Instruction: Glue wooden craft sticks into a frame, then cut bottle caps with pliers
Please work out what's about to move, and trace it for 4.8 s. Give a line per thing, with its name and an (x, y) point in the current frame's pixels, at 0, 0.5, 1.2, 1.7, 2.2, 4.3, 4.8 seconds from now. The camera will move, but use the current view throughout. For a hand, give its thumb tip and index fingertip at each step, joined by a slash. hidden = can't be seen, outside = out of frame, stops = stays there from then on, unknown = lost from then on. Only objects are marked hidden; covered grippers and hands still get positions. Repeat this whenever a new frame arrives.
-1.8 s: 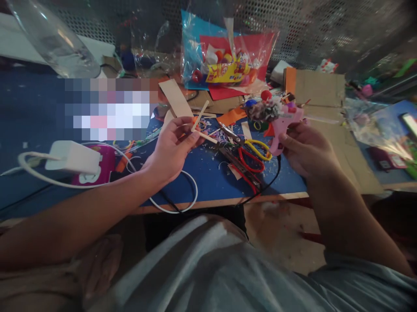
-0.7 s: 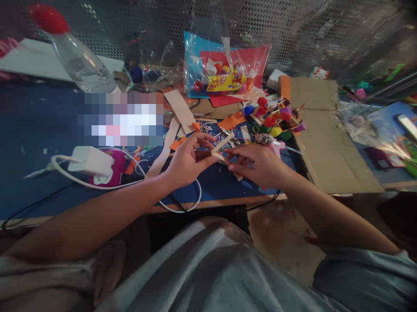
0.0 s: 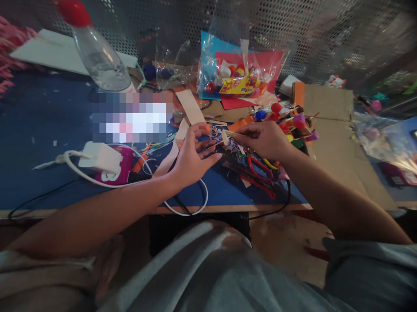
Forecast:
glued wooden craft stick frame: (226, 135) (215, 120) (217, 121) (182, 134) (165, 135) hidden hidden
clear plastic bag of caps with yellow label: (240, 78) (240, 78) (240, 78) (240, 78) (240, 78) (236, 88) (238, 87)
left hand: (219, 156)/(206, 128) (213, 151)/(208, 133) (216, 149)/(214, 141) (235, 199)/(215, 199) (233, 198)/(217, 198) (230, 172)/(221, 172) (231, 171)/(221, 173)
right hand: (229, 138)/(230, 138) (216, 127)/(222, 125) (220, 121)/(227, 120) (191, 136)/(190, 135) (174, 141)/(177, 139) (219, 94)/(219, 89) (220, 93)/(219, 87)

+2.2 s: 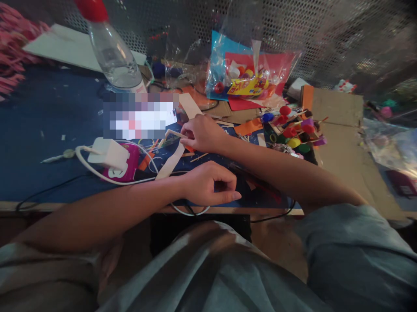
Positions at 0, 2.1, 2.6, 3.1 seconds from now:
clear plastic bag of caps with yellow label: (250, 80) (245, 88) (246, 88) (246, 96)
left hand: (242, 200)/(224, 199) (239, 173)/(229, 173) stops
right hand: (181, 140)/(184, 138) (227, 94)/(227, 90) stops

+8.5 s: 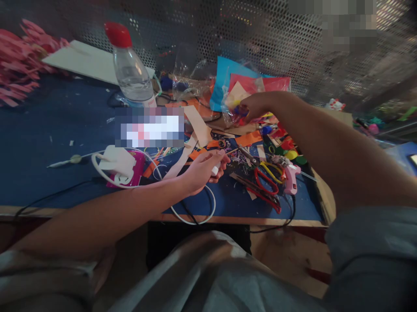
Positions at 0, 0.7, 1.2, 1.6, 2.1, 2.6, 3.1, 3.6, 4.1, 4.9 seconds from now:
clear plastic bag of caps with yellow label: (246, 106) (247, 105) (246, 105) (246, 104) (246, 103) (256, 104) stops
white bottle cap: (215, 171) (215, 170) (215, 170) (215, 170) (215, 171) (215, 166) (213, 153) (225, 155) (219, 152) (217, 154)
white bottle cap: hidden hidden hidden hidden hidden hidden (216, 158) (226, 162) (220, 154) (223, 160)
blue bottle cap: hidden hidden hidden hidden (236, 105) (254, 68) (244, 146) (234, 157) (228, 162) (228, 162)
blue bottle cap: hidden hidden hidden hidden (235, 113) (249, 83) (244, 157) (236, 165) (235, 170) (235, 170)
red utility knife: (258, 191) (258, 191) (258, 191) (258, 191) (258, 191) (258, 191) (258, 191) (258, 191) (262, 193) (255, 179)
left hand: (224, 150)/(227, 163) (225, 150)/(227, 162) (225, 150)/(227, 163) (225, 151)/(227, 163) (225, 151)/(226, 163) (224, 149)/(223, 158) (222, 161)/(221, 148) (249, 149)/(229, 160) (236, 144)/(224, 153) (225, 165)/(227, 153)

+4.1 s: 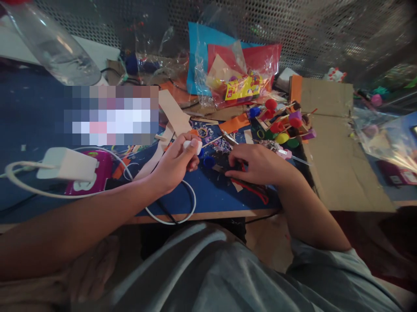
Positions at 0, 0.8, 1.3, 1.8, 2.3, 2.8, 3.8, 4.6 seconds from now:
white bottle cap: (188, 146) (192, 147) (204, 158) (197, 147) (188, 151) (190, 148) (207, 159) (207, 160)
white bottle cap: (196, 146) (203, 152) (210, 162) (214, 161) stops
red utility knife: (246, 185) (236, 171) (234, 165) (235, 161) (236, 165) (239, 167) (240, 191) (241, 191)
left hand: (205, 135)/(197, 145) (202, 159)/(204, 145) (205, 166)/(211, 155) (202, 144)/(199, 145) (195, 148)/(195, 149) (203, 145)/(194, 145) (216, 147)/(217, 164) (216, 158)/(217, 164)
right hand: (225, 174)/(233, 169) (226, 161)/(239, 162) (222, 159)/(228, 161) (221, 155)/(222, 153) (226, 151)/(218, 160) (237, 148)/(215, 160) (222, 172)/(217, 186) (222, 175)/(217, 189)

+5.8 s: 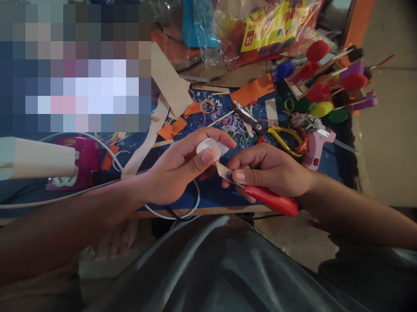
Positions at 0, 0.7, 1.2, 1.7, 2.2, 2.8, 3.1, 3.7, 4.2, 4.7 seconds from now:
white bottle cap: (208, 151) (210, 155) (211, 156) (211, 157) (211, 157) (212, 159) (210, 160) (210, 171) (200, 143) (197, 137)
red utility knife: (262, 193) (263, 194) (263, 194) (263, 195) (263, 195) (262, 195) (256, 192) (232, 178) (242, 167) (242, 141)
left hand: (219, 157)/(232, 150) (225, 161)/(236, 153) (225, 167)/(236, 156) (227, 171)/(236, 154) (220, 170)/(237, 150) (223, 182)/(240, 152) (218, 188)/(232, 150) (228, 200)/(236, 162) (216, 159)/(214, 145) (189, 116)/(206, 149)
right hand: (227, 177)/(225, 188) (227, 180)/(224, 190) (227, 182)/(223, 190) (228, 183)/(225, 190) (229, 181)/(224, 190) (228, 182)/(228, 191) (229, 184)/(229, 191) (224, 183)/(238, 192) (221, 187)/(221, 162) (237, 149)/(224, 149)

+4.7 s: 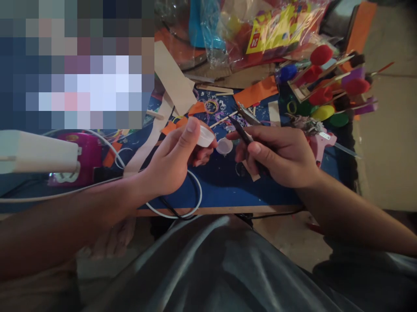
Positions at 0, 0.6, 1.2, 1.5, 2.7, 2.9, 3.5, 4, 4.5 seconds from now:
white bottle cap: (204, 135) (206, 136) (203, 136) (204, 136) (209, 160) (208, 159) (214, 161) (210, 150) (202, 135)
red utility knife: (248, 140) (242, 168) (242, 168) (240, 167) (238, 173) (238, 172) (237, 169) (239, 165) (240, 154)
left hand: (198, 113)/(211, 148) (217, 130)/(210, 151) (216, 140)/(217, 138) (215, 144)/(218, 138) (223, 186)/(235, 149) (223, 186)/(234, 149) (225, 181)/(230, 153) (226, 171)/(222, 140) (229, 170)/(215, 127)
right hand: (244, 147)/(229, 149) (234, 175)/(219, 170) (231, 172)/(215, 170) (228, 173)/(215, 172) (228, 188)/(220, 174) (230, 187)/(220, 174) (228, 187)/(223, 172) (224, 186)/(219, 159) (226, 167)/(215, 141)

